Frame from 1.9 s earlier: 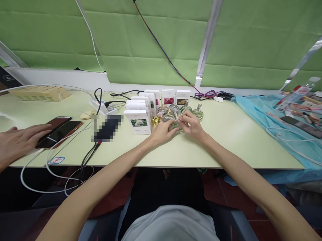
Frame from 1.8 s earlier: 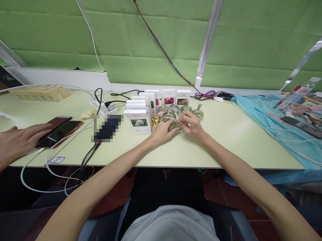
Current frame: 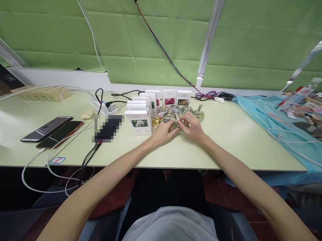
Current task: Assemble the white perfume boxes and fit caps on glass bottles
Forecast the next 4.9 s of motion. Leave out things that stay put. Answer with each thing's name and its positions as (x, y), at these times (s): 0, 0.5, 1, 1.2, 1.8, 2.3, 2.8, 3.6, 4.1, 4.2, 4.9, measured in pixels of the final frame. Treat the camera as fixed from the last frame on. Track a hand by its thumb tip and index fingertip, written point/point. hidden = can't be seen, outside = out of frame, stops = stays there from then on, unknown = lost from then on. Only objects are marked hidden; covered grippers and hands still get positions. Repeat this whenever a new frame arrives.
left hand: (179, 129)/(177, 126) (179, 129)/(177, 126) (179, 129)/(176, 127) (180, 129)/(177, 124) (180, 133)/(173, 138) (179, 133)/(172, 138) (180, 133)/(172, 138) (179, 129)/(173, 133) (180, 129)/(174, 126) stops
right hand: (180, 121)/(179, 123) (182, 116)/(181, 116) (185, 118)/(187, 121) (182, 119)/(187, 125) (184, 118)/(176, 115) (182, 116)/(174, 114) (181, 118)/(177, 117) (182, 118)/(179, 118) (183, 111)/(182, 110) stops

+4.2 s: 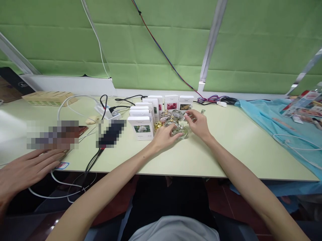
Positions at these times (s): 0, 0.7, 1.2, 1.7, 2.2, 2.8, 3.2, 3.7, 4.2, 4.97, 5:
small shiny metal cap: (185, 116) (184, 117) (181, 119) (179, 121) stops
right hand: (186, 115)/(185, 114) (184, 115)/(183, 115) (181, 119)/(180, 118) (180, 122)/(179, 120) (180, 122)/(179, 121) (179, 122)/(177, 118) (179, 124)/(176, 120) (179, 125)/(178, 122) (178, 124)/(180, 124) stops

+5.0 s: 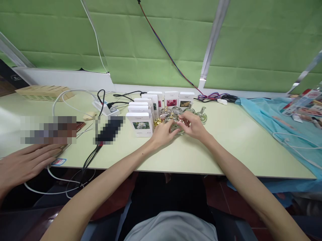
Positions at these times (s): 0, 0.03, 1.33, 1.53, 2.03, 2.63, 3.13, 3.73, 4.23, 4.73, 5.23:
round clear glass bottle: (177, 128) (177, 128) (177, 128) (178, 128) (178, 127) (178, 128) (182, 127) (186, 122) (186, 119) (185, 118) (184, 117)
left hand: (178, 129)/(176, 128) (178, 129)/(176, 127) (179, 129)/(176, 128) (179, 129)/(176, 127) (181, 129)/(175, 128) (182, 133)/(175, 134) (184, 134)/(178, 134) (183, 134)/(177, 136) (183, 134)/(177, 137) (183, 137)/(178, 139) (181, 133)/(178, 137)
right hand: (177, 123)/(180, 122) (177, 123)/(180, 122) (177, 122)/(179, 122) (177, 122)/(181, 122) (180, 117)/(182, 118) (176, 127)/(177, 121) (181, 124)/(180, 119) (184, 117)/(185, 110) (184, 113)/(187, 107) (184, 112)/(188, 106) (187, 109)/(191, 103)

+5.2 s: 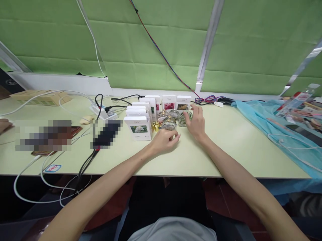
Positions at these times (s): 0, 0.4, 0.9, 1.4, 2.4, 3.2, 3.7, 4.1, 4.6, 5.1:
round clear glass bottle: (169, 126) (169, 125) (170, 126) (171, 128) (174, 131) stops
left hand: (179, 136)/(176, 140) (168, 126)/(168, 120) (166, 129)/(167, 120) (172, 132)/(170, 125) (177, 136)/(175, 128) (168, 136)/(170, 131) (165, 134)/(170, 132) (165, 124)/(169, 123) (169, 122)/(169, 121) (171, 122)/(170, 123)
right hand: (185, 112)/(188, 106) (174, 121)/(174, 120) (173, 123)/(173, 123) (174, 123)/(175, 124) (175, 131)/(173, 126) (174, 132)/(174, 126) (174, 130)/(174, 127) (173, 131)/(174, 128) (173, 129)/(173, 124) (171, 128)/(170, 126)

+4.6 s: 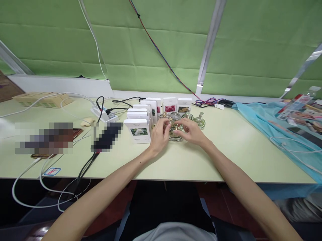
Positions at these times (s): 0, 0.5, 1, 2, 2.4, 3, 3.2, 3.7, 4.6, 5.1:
small gold cap: (170, 123) (172, 125) (172, 126) (177, 127) stops
left hand: (170, 124)/(170, 123) (173, 125)/(171, 125) (172, 125)/(171, 126) (179, 134)/(175, 131) (179, 134)/(176, 130) stops
right hand: (174, 131)/(174, 126) (173, 131)/(172, 129) (173, 131)/(170, 130) (179, 126)/(180, 128) (178, 126)/(178, 128) (178, 126)/(174, 127) (177, 126)/(174, 127) (177, 126)/(175, 128) (176, 125)/(175, 125) (176, 126)/(177, 129)

